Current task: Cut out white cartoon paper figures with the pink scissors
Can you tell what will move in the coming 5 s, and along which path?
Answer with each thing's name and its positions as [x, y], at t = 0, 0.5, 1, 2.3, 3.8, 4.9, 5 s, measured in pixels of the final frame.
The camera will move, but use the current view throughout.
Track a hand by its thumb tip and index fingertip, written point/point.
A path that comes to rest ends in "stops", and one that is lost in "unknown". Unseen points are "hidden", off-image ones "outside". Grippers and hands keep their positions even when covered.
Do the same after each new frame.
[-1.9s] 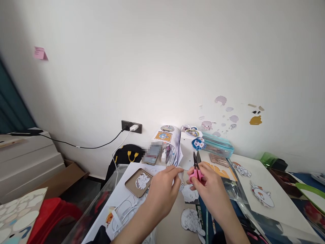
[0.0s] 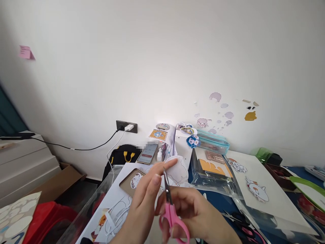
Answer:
pink scissors: [171, 210] [202, 184] [210, 184] [196, 212] [197, 216] stops
white paper with cartoon outline: [177, 170] [178, 180] [174, 182] [164, 189] [164, 197] [162, 192] [162, 192]
left hand: [161, 170]/[173, 162] [178, 179]/[171, 161] [180, 181]/[177, 184] [175, 184]/[173, 192] [174, 192]/[170, 200] stops
right hand: [171, 235]/[163, 214] [186, 186]/[194, 184] [193, 188]/[199, 186] [182, 232]/[176, 213] [191, 227]/[174, 227] [191, 225]/[175, 222] [191, 225]/[176, 224]

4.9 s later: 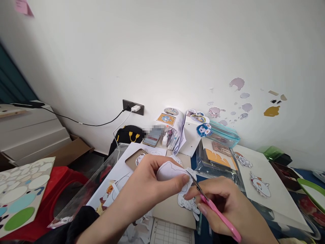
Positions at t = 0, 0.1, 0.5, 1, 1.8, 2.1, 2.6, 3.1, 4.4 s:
white paper with cartoon outline: [175, 176] [175, 176] [174, 177] [174, 176] [174, 177] [175, 172] [176, 169] stops
left hand: [190, 177]/[181, 184] [190, 177]/[180, 184] [187, 177]/[178, 187] [188, 179]/[177, 189] [186, 182]/[179, 192] [190, 179]/[181, 185] [192, 172]/[185, 183] [189, 174]/[182, 182] [190, 170]/[181, 179]
right hand: [200, 210]/[184, 206] [200, 210]/[185, 207] [198, 210]/[184, 209] [198, 209]/[185, 210] [199, 213]/[187, 214] [199, 208]/[190, 210] [197, 206]/[190, 209] [197, 202]/[188, 206] [196, 207]/[194, 214]

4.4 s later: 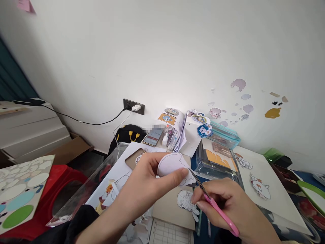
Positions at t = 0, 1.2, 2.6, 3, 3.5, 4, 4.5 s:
pink scissors: [210, 199] [209, 203] [209, 203] [209, 203] [209, 203] [209, 202] [206, 193]
white paper with cartoon outline: [175, 167] [178, 177] [178, 177] [178, 177] [177, 178] [178, 177] [181, 165]
left hand: [191, 170]/[182, 179] [190, 181]/[181, 193] [190, 181]/[181, 192] [193, 180]/[183, 192] [188, 183]/[177, 193] [188, 183]/[178, 195] [192, 165]/[190, 174]
right hand: [196, 208]/[194, 214] [196, 219]/[189, 209] [196, 208]/[186, 211] [196, 207]/[187, 210] [195, 209]/[186, 213] [196, 209]/[187, 214] [192, 194]/[186, 199]

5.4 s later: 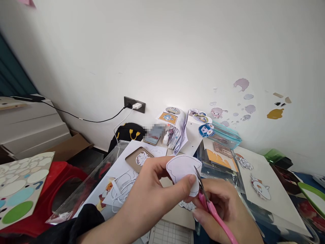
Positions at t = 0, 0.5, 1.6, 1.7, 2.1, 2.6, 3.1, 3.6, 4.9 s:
pink scissors: [208, 203] [208, 203] [209, 204] [209, 204] [208, 205] [209, 205] [210, 203] [210, 205] [213, 215]
white paper with cartoon outline: [184, 173] [184, 173] [183, 174] [183, 174] [183, 175] [183, 176] [188, 179] [189, 184] [193, 195]
left hand: [197, 176]/[194, 193] [196, 177]/[194, 193] [194, 181]/[196, 200] [192, 181]/[194, 197] [189, 182]/[193, 198] [189, 183]/[191, 199] [193, 173]/[190, 196] [193, 177]/[192, 198] [191, 189]/[188, 199]
right hand: [192, 215]/[192, 211] [195, 213]/[197, 214] [198, 212]/[193, 214] [196, 211]/[194, 215] [198, 215]/[186, 215] [196, 216]/[186, 213] [197, 221]/[191, 205] [193, 221]/[189, 205] [192, 217]/[191, 203]

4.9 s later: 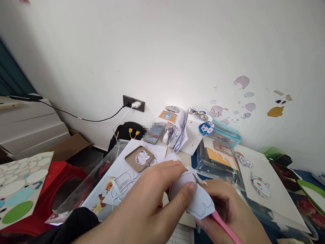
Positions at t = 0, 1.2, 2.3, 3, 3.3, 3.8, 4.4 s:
pink scissors: [214, 214] [213, 214] [213, 213] [211, 202] [212, 204] [210, 205] [209, 205]
white paper with cartoon outline: [194, 195] [194, 194] [192, 196] [193, 180] [192, 183] [188, 187] [187, 187]
left hand: [192, 188]/[188, 198] [192, 181]/[187, 205] [190, 182]/[184, 195] [196, 169]/[194, 184] [195, 168]/[194, 184] [191, 174]/[185, 190] [189, 174]/[185, 187]
right hand: [193, 217]/[191, 202] [188, 208]/[197, 222] [192, 213]/[212, 221] [192, 203]/[204, 219] [195, 205]/[210, 215] [197, 210]/[212, 217] [193, 216]/[210, 221]

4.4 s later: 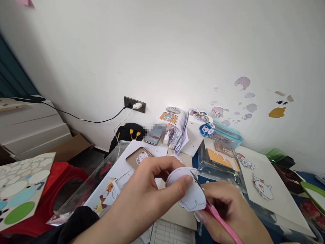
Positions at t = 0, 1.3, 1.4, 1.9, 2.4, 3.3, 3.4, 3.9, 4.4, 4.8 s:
pink scissors: [210, 207] [213, 210] [213, 210] [212, 210] [211, 210] [220, 216] [219, 216] [228, 227] [224, 223] [220, 220]
white paper with cartoon outline: [188, 188] [192, 192] [192, 192] [190, 194] [189, 194] [202, 196] [201, 196] [208, 202] [209, 204] [207, 198]
left hand: [190, 176]/[186, 189] [186, 176]/[184, 184] [187, 176]/[185, 187] [190, 176]/[188, 197] [189, 177]/[185, 196] [192, 182]/[192, 192] [191, 179]/[191, 189] [192, 182]/[189, 184] [191, 185]/[186, 182] [191, 180]/[188, 186]
right hand: [195, 218]/[211, 223] [195, 222]/[197, 213] [195, 222]/[195, 210] [193, 221]/[194, 218] [189, 217]/[208, 222] [194, 223]/[194, 212] [195, 219]/[193, 206] [197, 226]/[194, 203] unknown

